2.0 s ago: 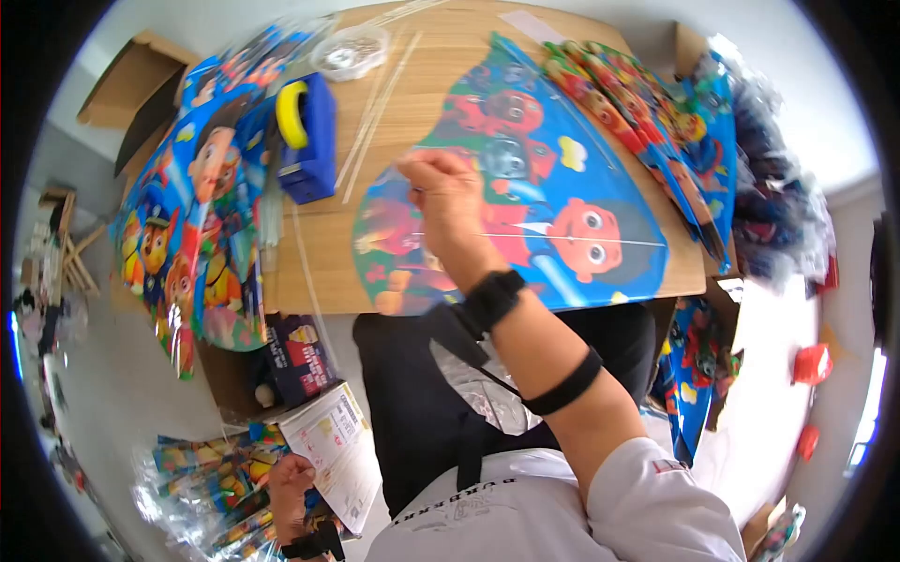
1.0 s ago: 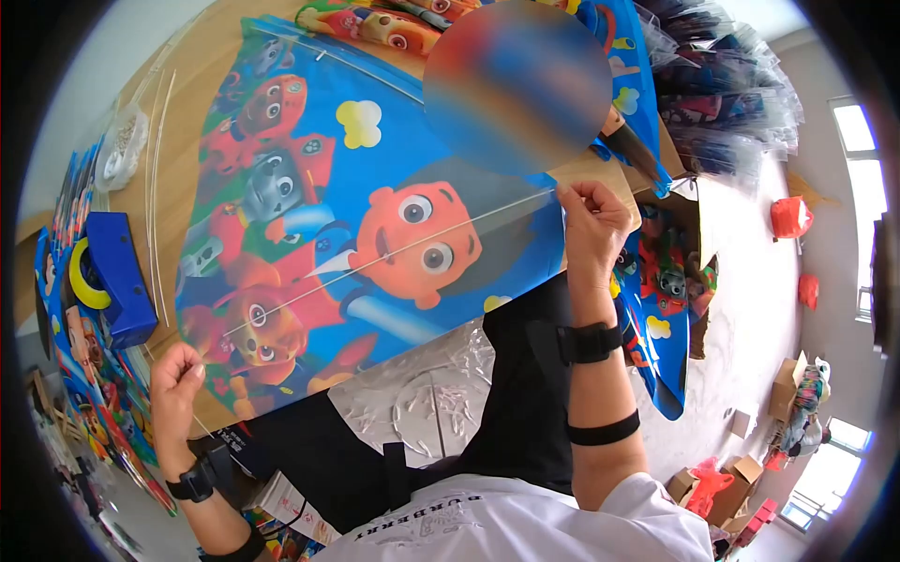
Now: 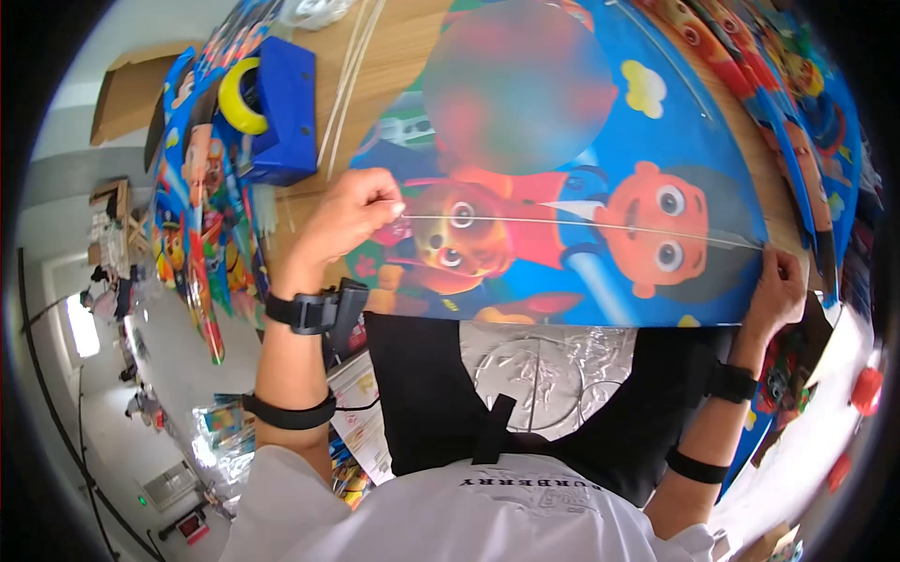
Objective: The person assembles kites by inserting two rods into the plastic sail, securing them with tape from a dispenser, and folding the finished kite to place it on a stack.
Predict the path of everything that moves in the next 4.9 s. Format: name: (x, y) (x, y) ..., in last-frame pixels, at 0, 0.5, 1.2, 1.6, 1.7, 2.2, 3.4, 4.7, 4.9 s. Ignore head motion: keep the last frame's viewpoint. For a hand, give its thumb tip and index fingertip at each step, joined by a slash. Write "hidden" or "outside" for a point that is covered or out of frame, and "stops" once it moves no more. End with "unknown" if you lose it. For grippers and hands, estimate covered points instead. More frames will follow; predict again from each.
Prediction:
blue cartoon-printed kite sail: (562, 190) (562, 190) (562, 190) (562, 190) (562, 190) (562, 190) (601, 121) (607, 143) (601, 182)
thin white kite rod: (591, 225) (591, 225) (591, 225) (591, 225) (591, 225) (591, 225) (658, 209) (609, 175) (600, 169)
long strip of clear tape: (591, 225) (584, 225) (584, 223) (588, 222) (598, 225) (628, 232) (741, 252) (719, 236) (714, 232)
left hand: (401, 207)/(392, 211) (399, 210)/(398, 208) (395, 206)/(379, 202) (481, 243)/(468, 183) (541, 276)/(531, 192) (728, 317)/(757, 241) (780, 256)/(786, 245) (802, 257)/(818, 238) (743, 343)/(747, 293)
right hand: (770, 245)/(772, 252) (770, 244)/(771, 251) (769, 245)/(771, 252) (770, 248)/(771, 258) (768, 248)/(769, 257) (772, 252)/(774, 260) (782, 268)/(790, 271) (755, 285)/(731, 297) (789, 270)/(751, 241)

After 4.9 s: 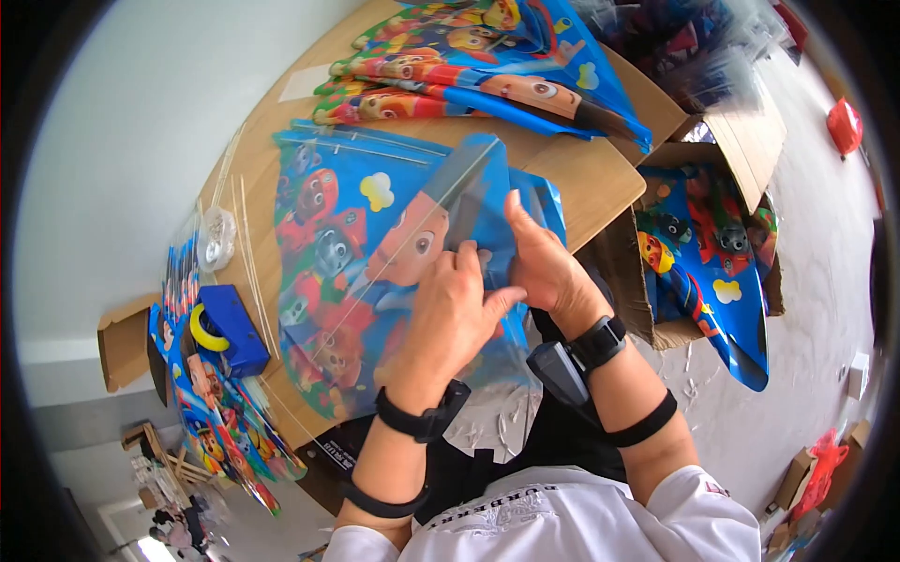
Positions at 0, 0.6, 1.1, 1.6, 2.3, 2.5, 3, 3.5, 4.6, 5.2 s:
blue cartoon-printed kite sail: (387, 267) (350, 261) (324, 255) (357, 260) (303, 186) (388, 35) (467, 43) (417, 73) stops
thin white kite rod: (253, 260) (253, 260) (253, 260) (253, 260) (253, 260) (253, 260) (253, 260) (253, 246) (383, 312) (410, 291)
left hand: (509, 280)/(475, 251) (424, 252)/(440, 241) (417, 216)/(398, 191) (386, 310)/(384, 286) (354, 265)/(346, 226) (347, 242)/(331, 201) (259, 304)/(255, 306) (265, 327)/(259, 321) (320, 368)/(319, 364) (347, 338)/(344, 337)
right hand: (509, 196)/(471, 214) (496, 200)/(491, 152) (498, 173)/(502, 185) (408, 213)/(435, 213) (373, 141)/(374, 112) (479, 26)/(488, 7) (568, 21)/(590, 12) (486, 62)/(489, 50) (414, 287)/(411, 281) (420, 286)/(416, 279)

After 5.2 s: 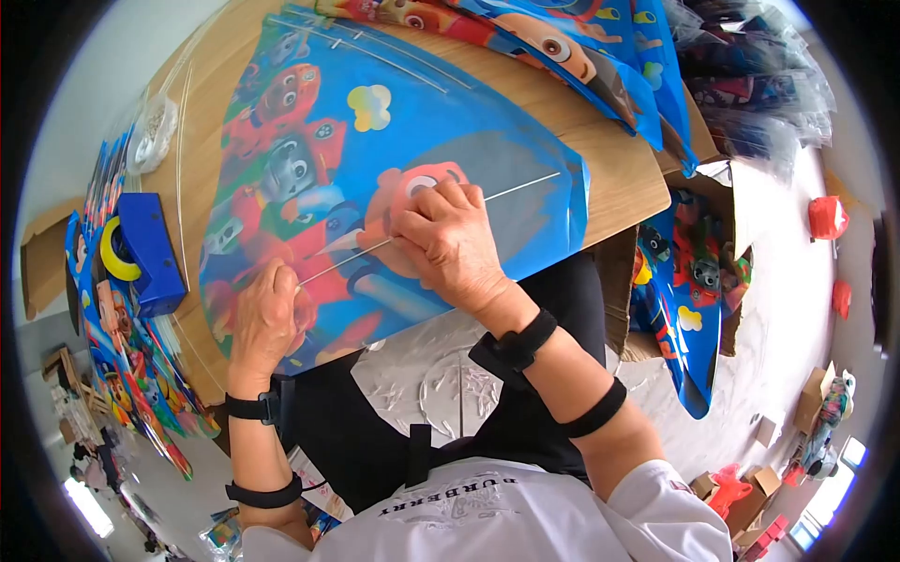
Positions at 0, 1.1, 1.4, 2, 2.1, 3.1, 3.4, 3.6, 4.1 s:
thin white kite rod: (197, 358) (197, 358) (197, 358) (201, 381) (205, 377) (227, 415) (234, 418) (247, 423) (239, 438)
left hand: (290, 288)/(287, 288) (342, 328)/(315, 281) (343, 327)/(312, 278) (238, 405)/(225, 416) (243, 403)/(238, 413) (130, 323)/(133, 316) (132, 291)/(133, 297) (128, 342)/(134, 347) (330, 540)/(331, 541)
right hand: (406, 241)/(405, 231) (398, 237)/(397, 231) (396, 238)/(395, 231) (338, 302)/(327, 296) (310, 338)/(301, 334) (248, 449)/(255, 457) (247, 450)/(254, 457) (247, 448)/(255, 454) (244, 456)/(251, 461)

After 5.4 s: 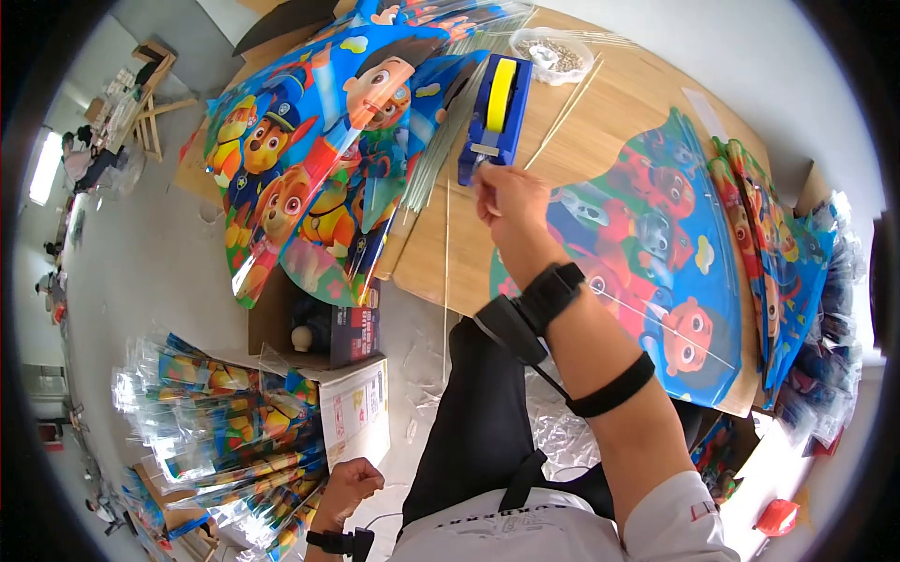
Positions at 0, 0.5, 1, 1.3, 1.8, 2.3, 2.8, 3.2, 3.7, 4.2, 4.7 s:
long strip of clear tape: (419, 323) (554, 367) (677, 382) (686, 344) (683, 334) (670, 327) (654, 323) (653, 321) (653, 321) (639, 321) (673, 331)
left hand: (382, 484)/(380, 483) (358, 441)/(356, 436) (515, 330)/(506, 330) (551, 276)/(549, 276) (558, 266)/(556, 266) (563, 266)/(561, 264) (562, 268)/(557, 269) (562, 266)/(556, 267) (554, 264)/(541, 252) (623, 331)/(640, 285) (703, 394)/(725, 348)
right hand: (472, 180)/(476, 186) (707, 283)/(714, 291) (740, 394)/(742, 397) (740, 371)/(740, 375) stops

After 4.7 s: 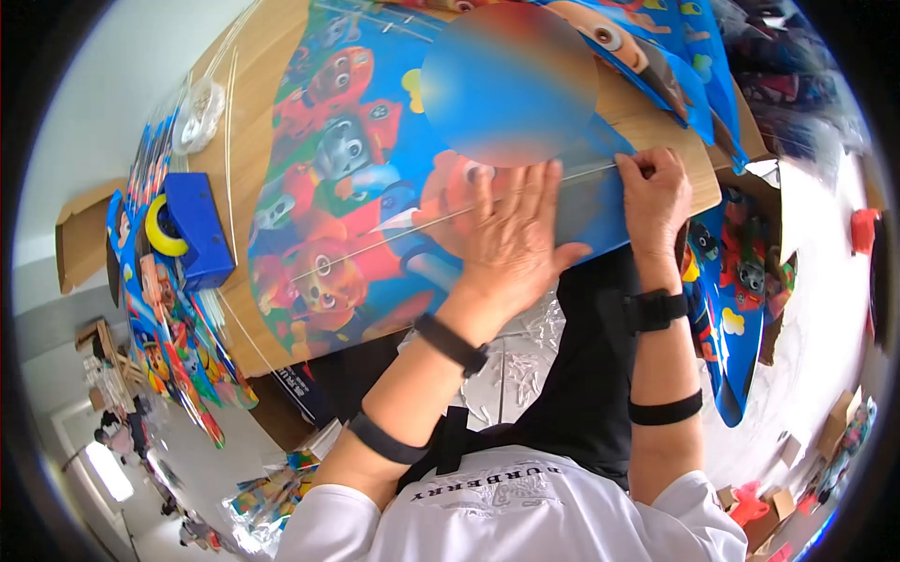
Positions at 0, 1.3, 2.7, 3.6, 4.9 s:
blue cartoon-printed kite sail: (408, 190) (408, 190) (408, 147) (387, 169) (393, 215)
thin white kite rod: (443, 218) (443, 218) (511, 176) (539, 182) hidden
long strip of clear tape: (443, 218) (476, 210) (567, 175) (593, 189) hidden
left hand: (578, 246)/(550, 162) (618, 237)/(615, 164) (629, 156)/(624, 148) (622, 134)/(627, 105) (412, 129)/(407, 117)
right hand: (623, 158)/(637, 169) (638, 163)/(643, 165) (648, 166)/(658, 157) (572, 235)/(564, 262) (574, 217)/(567, 213)

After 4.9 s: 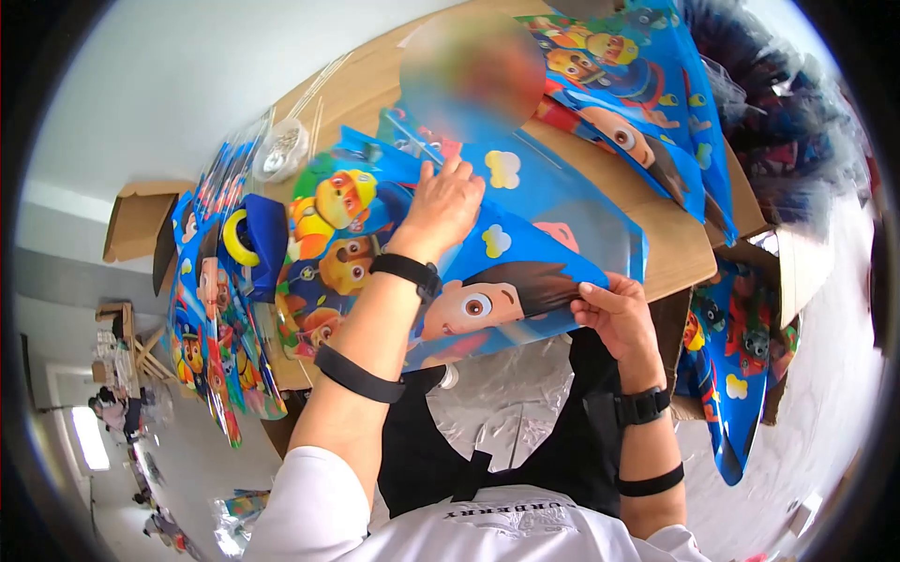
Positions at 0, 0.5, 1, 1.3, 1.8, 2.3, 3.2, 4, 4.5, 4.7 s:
blue cartoon-printed kite sail: (443, 274) (383, 277) (381, 274) (384, 273) (393, 274) (432, 260) (431, 244) (437, 238) (436, 253) (434, 262)
small piece of clear tape: hidden hidden (248, 289) (254, 298) (367, 289) (590, 272) (588, 270) (593, 264) hidden hidden
left hand: (473, 206)/(470, 196) (240, 282)/(241, 285) (237, 286)/(235, 290) (247, 298)/(245, 310) (276, 294)/(274, 300) (594, 260)/(591, 256) (590, 258)/(591, 239) (582, 266)/(579, 258) (542, 305)/(559, 246) (464, 350)/(472, 291)
right hand: (586, 282)/(581, 279) (581, 265)/(581, 270) (580, 264)/(576, 270) (582, 264)/(579, 269) (579, 267)/(581, 265) (588, 273)/(582, 265) (585, 272)/(582, 279) (603, 268)/(604, 263) (612, 256)/(608, 272) (598, 254)/(610, 254)

